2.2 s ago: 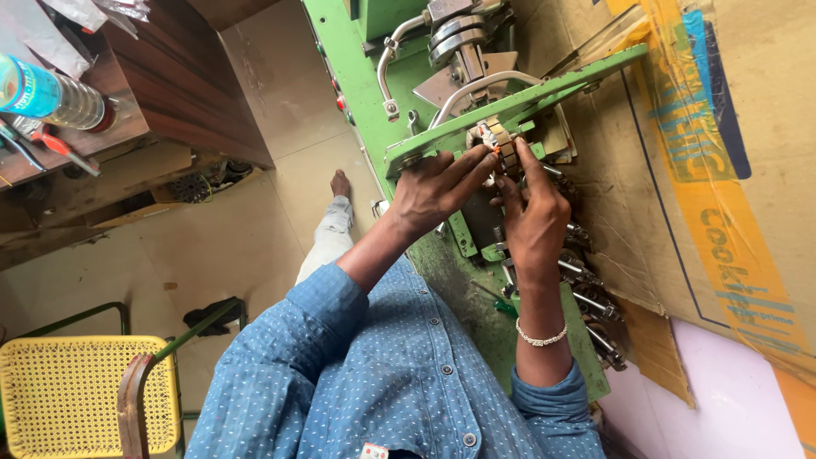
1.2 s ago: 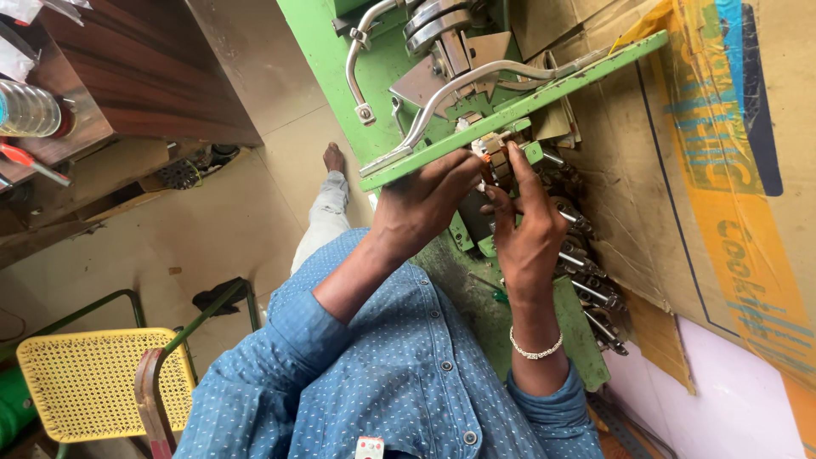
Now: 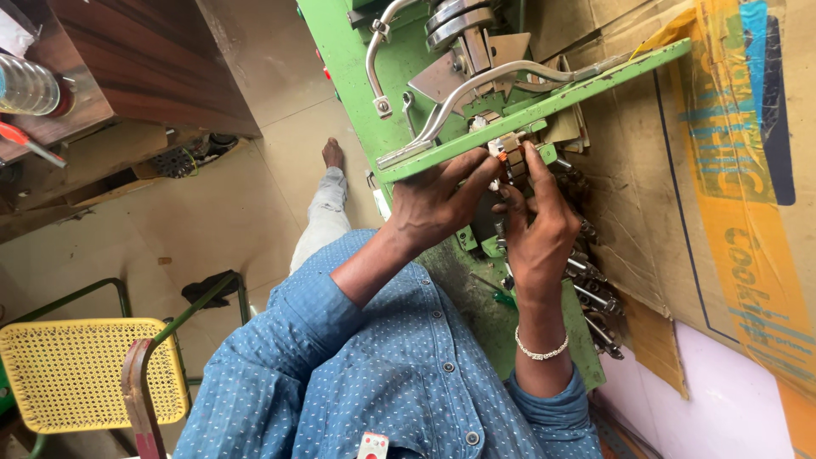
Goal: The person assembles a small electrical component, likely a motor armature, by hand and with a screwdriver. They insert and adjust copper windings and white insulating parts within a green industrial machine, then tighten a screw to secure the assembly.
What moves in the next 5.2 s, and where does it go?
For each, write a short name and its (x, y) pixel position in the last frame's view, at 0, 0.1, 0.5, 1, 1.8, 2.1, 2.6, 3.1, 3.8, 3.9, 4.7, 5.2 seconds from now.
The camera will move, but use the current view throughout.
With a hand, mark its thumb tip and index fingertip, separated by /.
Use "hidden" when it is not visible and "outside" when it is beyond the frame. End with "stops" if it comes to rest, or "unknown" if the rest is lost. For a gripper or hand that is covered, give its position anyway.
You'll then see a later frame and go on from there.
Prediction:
small motor armature with copper windings: (509, 156) (508, 155) (509, 151) (506, 150) (510, 153) (507, 162) (508, 158) (511, 151) (527, 142) (527, 142) (551, 116) (598, 92)
left hand: (481, 181)/(491, 160) (483, 176)/(490, 157) (495, 178)/(488, 167) (478, 174)/(483, 164) (476, 186)/(497, 160) (479, 175)/(496, 156) (485, 178)/(512, 162) (483, 185)/(520, 174) (439, 168)/(446, 180) (405, 86)/(405, 86) (540, 128)/(579, 82) (541, 114)/(554, 81)
right hand: (504, 181)/(531, 143) (504, 182)/(531, 144) (507, 181)/(537, 144) (505, 176)/(536, 140) (511, 180)/(537, 143) (504, 196)/(553, 153) (510, 197)/(540, 175) (570, 170)/(569, 156) (545, 188)/(564, 166) (535, 184)/(562, 164) (521, 168)/(553, 143) (540, 250)/(533, 244)

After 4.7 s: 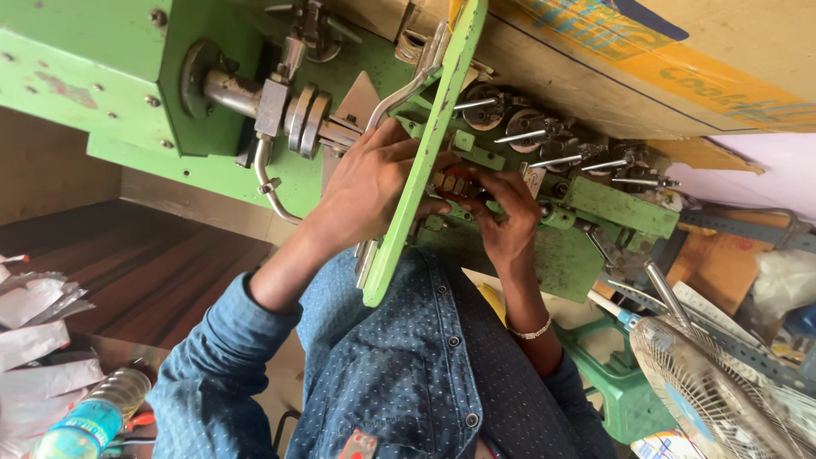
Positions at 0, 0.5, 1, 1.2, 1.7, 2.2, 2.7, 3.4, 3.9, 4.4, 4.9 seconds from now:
green-handled screwdriver: hidden hidden (547, 248) (556, 241) (556, 241) (507, 232) (541, 290) (573, 171) (547, 178) (548, 168) (539, 157)
left hand: (445, 218)/(451, 154) (441, 199)/(434, 159) (455, 202)/(452, 139) (460, 217)/(460, 130) (462, 210)/(450, 137) (464, 201)/(461, 146) (458, 205)/(448, 155) (459, 203)/(437, 155) (452, 202)/(440, 156) (443, 198)/(437, 153) (443, 202)/(435, 158)
right hand: (468, 201)/(477, 173) (537, 229)/(530, 223) (530, 241)/(547, 239) (534, 244)/(568, 235) (564, 284)/(569, 260) (495, 254)/(509, 238) (565, 291)/(557, 290) (559, 214)/(572, 202) (522, 231)/(545, 222) (533, 215)/(552, 205) (530, 194)/(545, 184)

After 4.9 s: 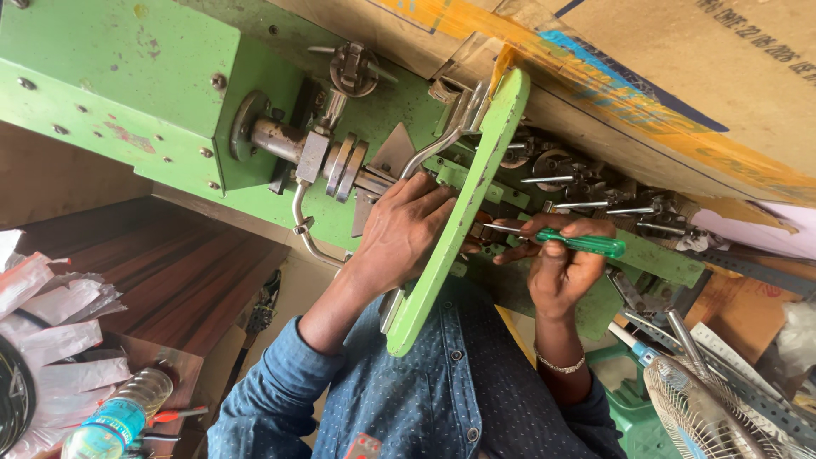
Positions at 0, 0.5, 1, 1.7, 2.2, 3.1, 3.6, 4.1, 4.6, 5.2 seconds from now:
green-handled screwdriver: (558, 238) (549, 247) (538, 251) (539, 248) (520, 249) (570, 265) (580, 275) (556, 268) (553, 267) (581, 223)
left hand: (467, 244)/(461, 203) (463, 244)/(463, 202) (466, 252)/(462, 203) (464, 250)/(459, 203) (467, 256)/(457, 213) (468, 252)/(480, 214) (472, 253)/(484, 208) (474, 258)/(488, 193) (470, 256)/(471, 206) (473, 254)/(467, 195)
right hand: (553, 237)/(568, 226) (537, 244)/(556, 233) (533, 251)/(551, 237) (534, 244)/(550, 231) (506, 243)/(526, 234) (561, 263)/(575, 239) (570, 278)/(584, 251) (535, 271)/(554, 242) (534, 259)/(556, 249) (581, 223)/(591, 196)

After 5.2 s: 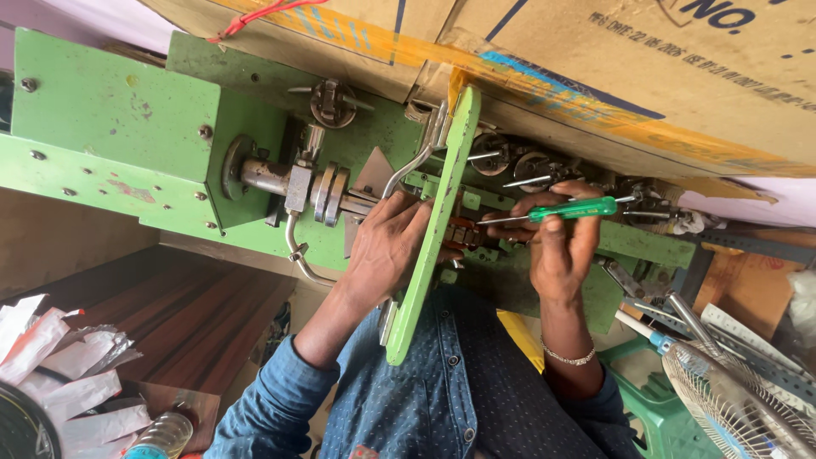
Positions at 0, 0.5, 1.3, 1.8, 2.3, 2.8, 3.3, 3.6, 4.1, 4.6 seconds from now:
small motor armature with copper windings: (460, 235) (460, 235) (460, 235) (460, 235) (460, 235) (460, 235) (459, 298) (466, 290) (477, 293) (470, 275)
green-handled screwdriver: (549, 213) (508, 208) (496, 190) (493, 188) (538, 291) (528, 296) stops
left hand: (455, 254)/(443, 199) (446, 248)/(439, 213) (439, 235)/(447, 208) (437, 234)/(440, 203) (383, 365)/(383, 373) (477, 333)/(469, 316) (475, 294)/(461, 284) (474, 288)/(459, 277) (485, 288)/(468, 280) (477, 299)/(480, 297)
right hand: (552, 215)/(560, 189) (471, 225)/(488, 207) (466, 215)/(480, 190) (473, 206)/(479, 179) (537, 300)/(538, 282) (554, 314)/(552, 307) (614, 313)/(613, 305) (628, 315)/(627, 308) (593, 295)/(589, 285) (488, 263)/(495, 233)

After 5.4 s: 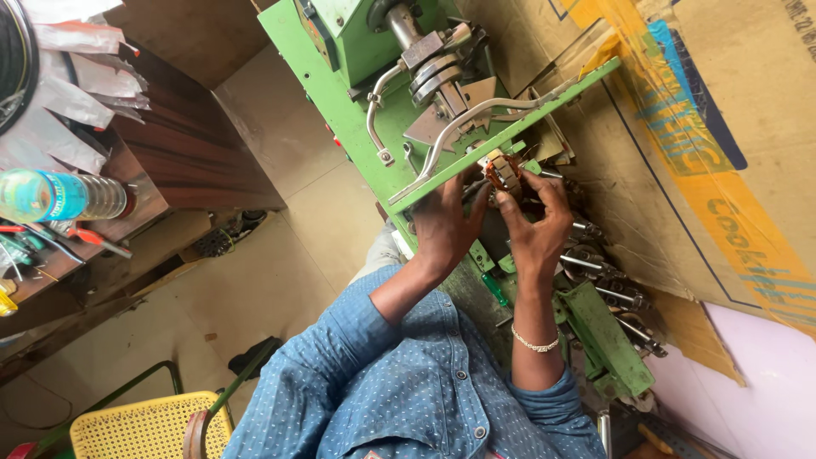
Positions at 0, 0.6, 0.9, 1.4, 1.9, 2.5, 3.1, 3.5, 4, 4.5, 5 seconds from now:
small motor armature with copper windings: (501, 172) (490, 170) (491, 169) (489, 169) (491, 169) (487, 157) (481, 170) (486, 174) (462, 163) stops
left hand: (488, 188)/(474, 166) (477, 177)/(471, 179) (474, 168)/(472, 174) (473, 195)/(473, 175) (480, 182)/(473, 171) (478, 170)/(478, 176) (344, 171)/(340, 164) (440, 161)/(468, 151) (428, 155)/(468, 148) (436, 170)/(456, 163) (436, 170)/(481, 137)
right hand: (499, 192)/(521, 171) (493, 193)/(518, 170) (494, 191)/(518, 170) (492, 192)/(514, 170) (494, 190)/(515, 170) (496, 185)/(514, 165) (488, 192)/(506, 170) (484, 195)/(507, 169) (460, 181)/(484, 159) (452, 178)/(475, 159) (456, 178)/(476, 163)

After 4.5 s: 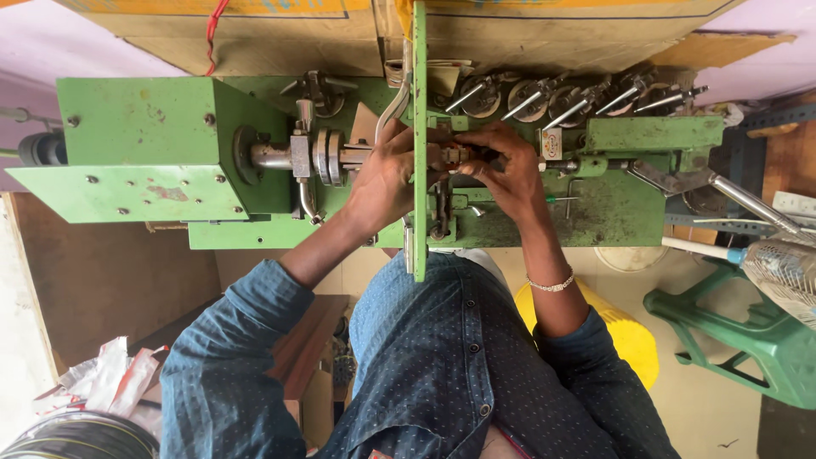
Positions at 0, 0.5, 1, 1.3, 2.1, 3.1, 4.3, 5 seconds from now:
small motor armature with copper windings: (451, 156) (453, 155) (458, 159) (465, 158) (469, 152) (461, 156) stops
left hand: (440, 182)/(448, 165) (440, 184)/(445, 132) (442, 179)/(454, 139) (442, 181)/(457, 138) (440, 172)/(451, 121) (421, 140)/(427, 128) (427, 158)/(430, 134) (425, 170)/(430, 134)
right hand: (457, 173)/(461, 137) (461, 166)/(466, 138) (457, 190)/(466, 140) (449, 176)/(471, 138) (464, 158)/(472, 134) (502, 121)/(491, 109) (536, 215)/(537, 183) (601, 203)/(597, 193)

